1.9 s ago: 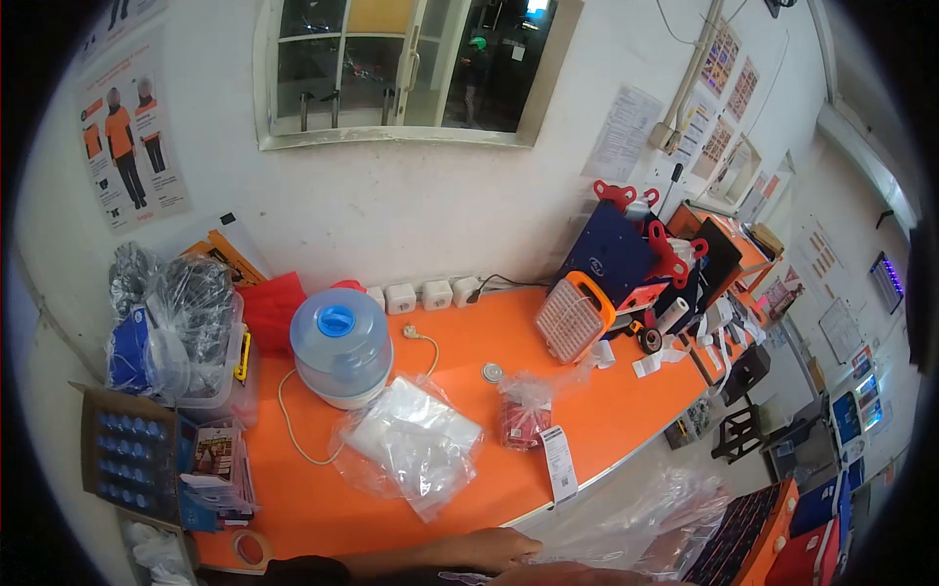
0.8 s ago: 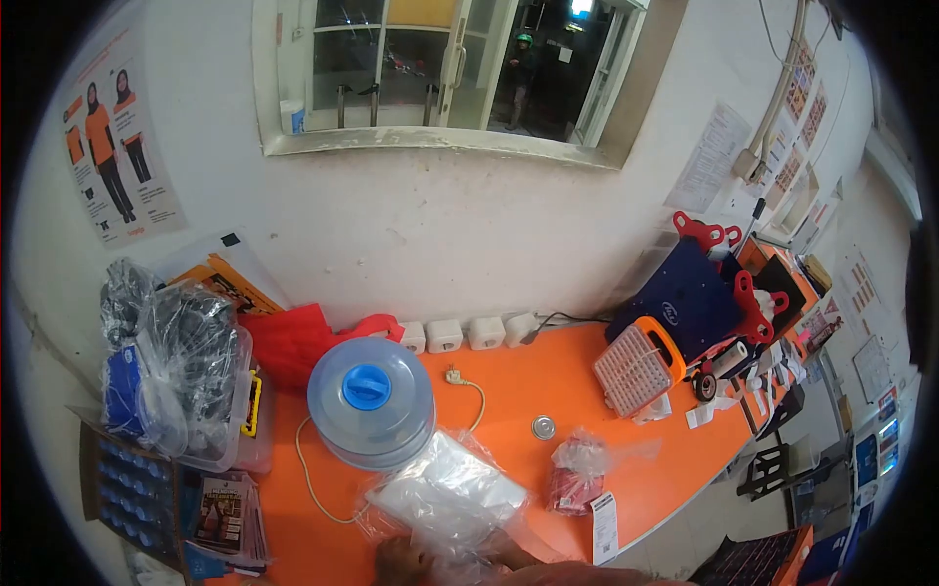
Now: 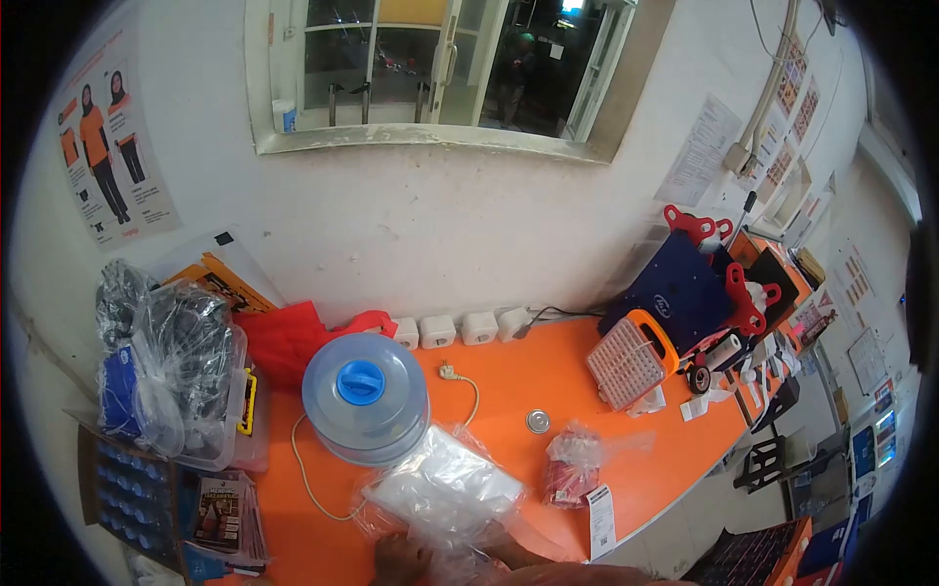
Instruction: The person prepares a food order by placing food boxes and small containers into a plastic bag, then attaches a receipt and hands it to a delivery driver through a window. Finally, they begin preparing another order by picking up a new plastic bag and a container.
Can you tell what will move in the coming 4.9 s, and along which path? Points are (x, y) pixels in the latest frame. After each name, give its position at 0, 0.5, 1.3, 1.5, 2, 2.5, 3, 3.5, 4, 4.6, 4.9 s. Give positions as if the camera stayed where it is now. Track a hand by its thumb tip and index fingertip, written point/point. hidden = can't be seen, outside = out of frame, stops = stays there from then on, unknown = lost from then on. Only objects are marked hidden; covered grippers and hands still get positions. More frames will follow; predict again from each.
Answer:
clear plastic carrier bag: (452, 548) (456, 545) (459, 552) (458, 554) (455, 551) (455, 576) outside outside outside (751, 580) outside
left hand: (427, 544)/(414, 542) (427, 545)/(415, 545) (428, 543)/(418, 543) (428, 543)/(416, 543) (428, 542)/(416, 545) (407, 531)/(402, 529) (470, 583)/(475, 580) outside (737, 576)/(733, 579) (763, 569)/(759, 568) (763, 577)/(759, 578)
right hand: (457, 534)/(460, 524) (458, 532)/(460, 525) (464, 534)/(465, 528) (465, 533)/(468, 530) (464, 530)/(468, 528) (482, 583)/(480, 572) outside outside outside unknown

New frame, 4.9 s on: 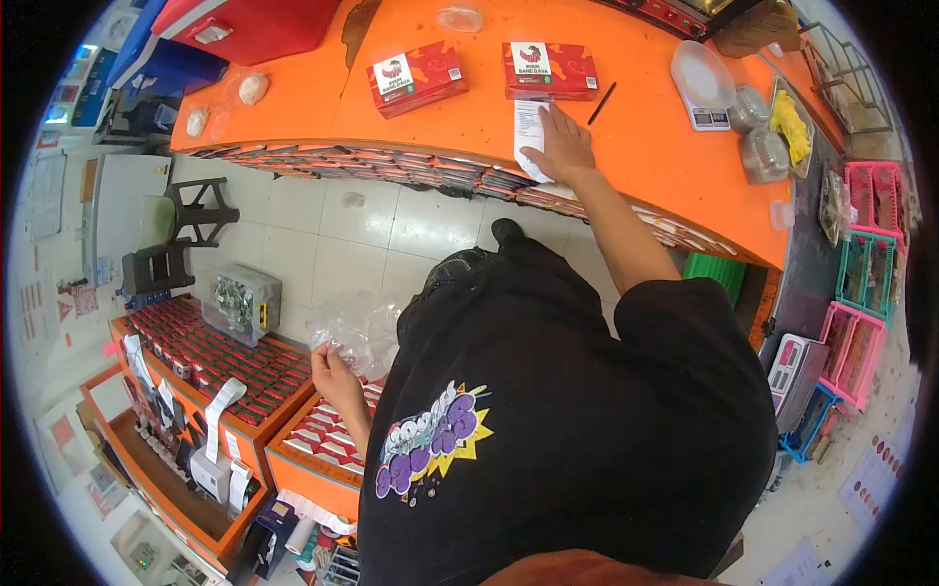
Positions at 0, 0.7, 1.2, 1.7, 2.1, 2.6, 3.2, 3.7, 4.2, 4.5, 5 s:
clear plastic carrier bag: (357, 331) (378, 318) (371, 329) (367, 312) (335, 347) (363, 350) (338, 323) (393, 329) (268, 324) (331, 376) (163, 212)
left hand: (330, 345)/(334, 341) (344, 352)/(347, 344) (349, 347)/(349, 359) (327, 326)/(327, 344) (320, 418)/(320, 416) (343, 387)/(332, 400) (346, 421)/(349, 418) (367, 386)/(379, 387) (342, 403)/(338, 403) (263, 359)/(259, 331) (106, 148)/(116, 137)
right hand: (527, 146)/(543, 113) (529, 154)/(545, 115) (540, 151)/(547, 114) (381, 272)/(381, 221) (401, 265)/(418, 256) (381, 337)/(390, 323) (370, 240)/(357, 228) (407, 270)/(409, 267) (325, 305)/(315, 311) (361, 200)/(359, 179) (428, 89)/(389, 58)

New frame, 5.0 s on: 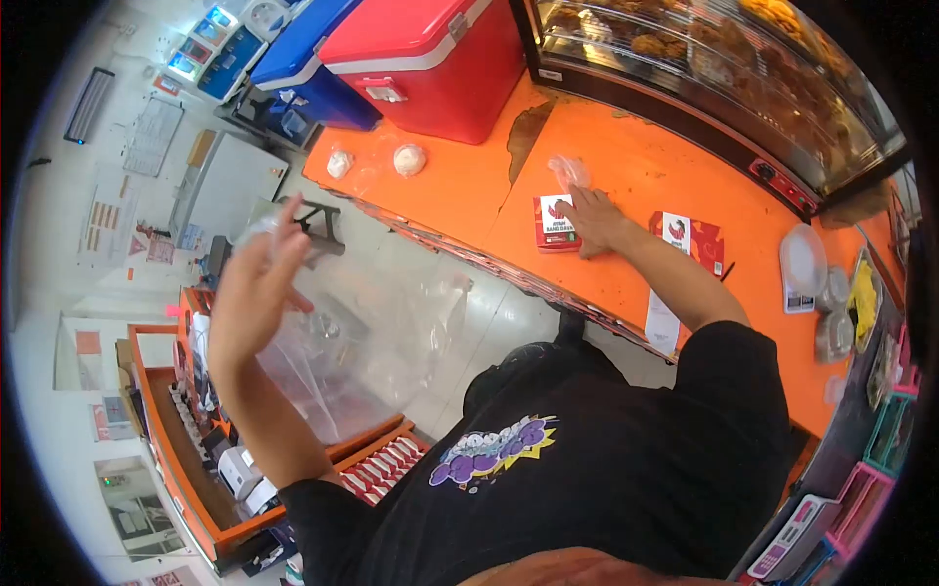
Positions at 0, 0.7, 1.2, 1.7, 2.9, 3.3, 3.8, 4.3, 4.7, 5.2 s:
clear plastic carrier bag: (359, 330) (365, 151) (430, 188) (464, 195) (511, 183) (518, 185) (517, 191) (504, 233) (519, 194) (514, 189)
red food box: (565, 223) (564, 148) (490, 165) (473, 195) (538, 181) stops
red food box: (688, 243) (688, 243) (688, 243) (688, 243) (678, 245) (670, 227) (672, 167) (503, 221) (479, 230) (498, 222)
left hand: (296, 232)/(299, 209) (352, 156)/(352, 117) (388, 232)/(384, 153) (420, 263)/(435, 208) (464, 239)/(476, 192) (474, 230)/(482, 197) (489, 243)/(480, 212) (481, 272)/(433, 221) (513, 253)/(495, 220) (478, 235)/(419, 189)
right hand: (587, 244)/(561, 201) (575, 165)/(569, 91) (445, 168)/(468, 134) (448, 203)/(486, 168) (686, 263)/(668, 206) (673, 245)/(666, 191) (685, 178)/(661, 108) (492, 214)/(492, 197) (471, 239)/(488, 208) (654, 231)/(675, 240)

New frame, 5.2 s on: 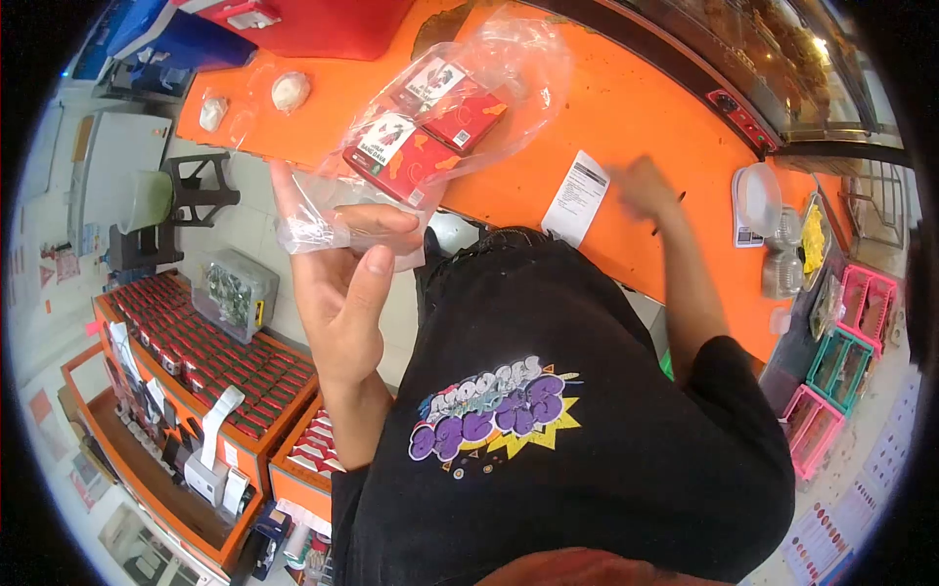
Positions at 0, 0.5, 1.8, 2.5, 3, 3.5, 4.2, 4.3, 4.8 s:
clear plastic carrier bag: (433, 132) (461, 101) (508, 120) (698, 337) hidden hidden hidden hidden hidden
white paper receipt: (577, 198) (543, 189) (536, 142) (536, 142) hidden hidden hidden hidden hidden
clear plastic gloves: hidden hidden hidden hidden hidden (695, 558) (699, 565) (701, 569) (720, 536)
left hand: (387, 238)/(286, 163) (354, 94)/(309, 40) (360, 237)/(358, 171) (745, 348)/(744, 296) (787, 437)/(792, 429) (730, 495)/(735, 491) (726, 511)/(729, 508) (724, 520)/(726, 518) (723, 533)/(720, 531)
right hand: (606, 163)/(627, 172) (543, 168)/(522, 154) (675, 211)/(687, 200) (710, 415)/(708, 414) (689, 516)/(686, 514) (711, 544)/(709, 546) (691, 569)/(689, 569) (694, 570)/(693, 570) (708, 544)/(707, 543)

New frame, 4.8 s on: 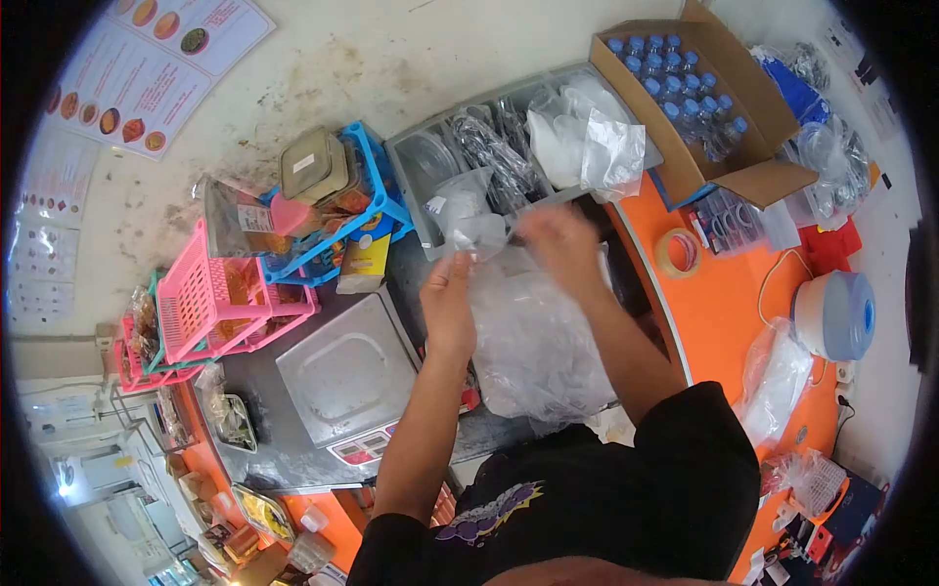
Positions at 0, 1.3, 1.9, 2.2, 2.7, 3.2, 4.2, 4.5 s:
clear plastic gloves: (477, 234) (459, 271) (449, 264) (461, 272) (458, 372) (455, 411) (433, 520) outside
left hand: (462, 251)/(472, 247) (402, 276)/(411, 272) (405, 274)/(393, 262) (430, 278)/(428, 266) (450, 347)/(454, 341) (442, 395)/(443, 384) (405, 515)/(398, 493) outside
right hand: (526, 224)/(528, 216) (505, 253)/(494, 248) (519, 236)/(512, 218) (477, 280)/(473, 266) (584, 108)/(592, 109) (597, 124)/(609, 111) (390, 370)/(379, 369) outside

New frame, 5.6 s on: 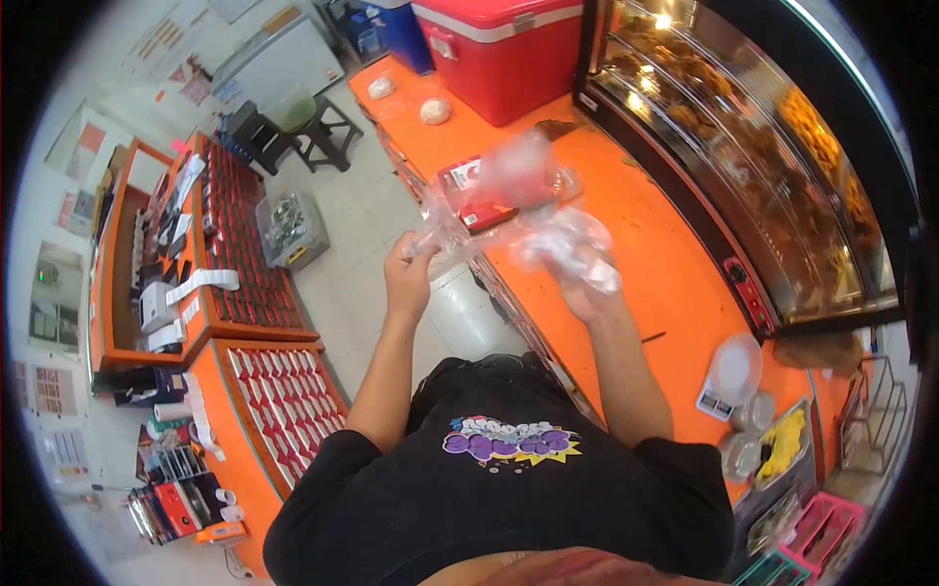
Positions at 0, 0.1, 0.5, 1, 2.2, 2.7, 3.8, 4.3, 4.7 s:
clear plastic carrier bag: (491, 190) (494, 177) (481, 179) (482, 187) (524, 221) stops
clear plastic gloves: (569, 246) (491, 219) (437, 171) hidden hidden hidden hidden hidden hidden
clear clamshell container of rice: (381, 88) (381, 88) (381, 88) (381, 88) (381, 88) (379, 95) (374, 98) (402, 130) (428, 131)
left hand: (432, 241)/(436, 238) (431, 222)/(437, 212) (418, 191)/(424, 139) (360, 144)/(401, 98) (371, 113)/(371, 104) (353, 81)/(355, 85) (343, 73)/(347, 73) (383, 88)/(383, 87) (414, 72)/(413, 69)
right hand: (574, 246)/(562, 227) (488, 214)/(472, 205) (424, 167)/(414, 163) (395, 204)/(389, 206) (397, 67)/(403, 65) (372, 79)/(381, 67) (371, 65)/(376, 69) (412, 83)/(408, 84) (450, 91)/(440, 92)

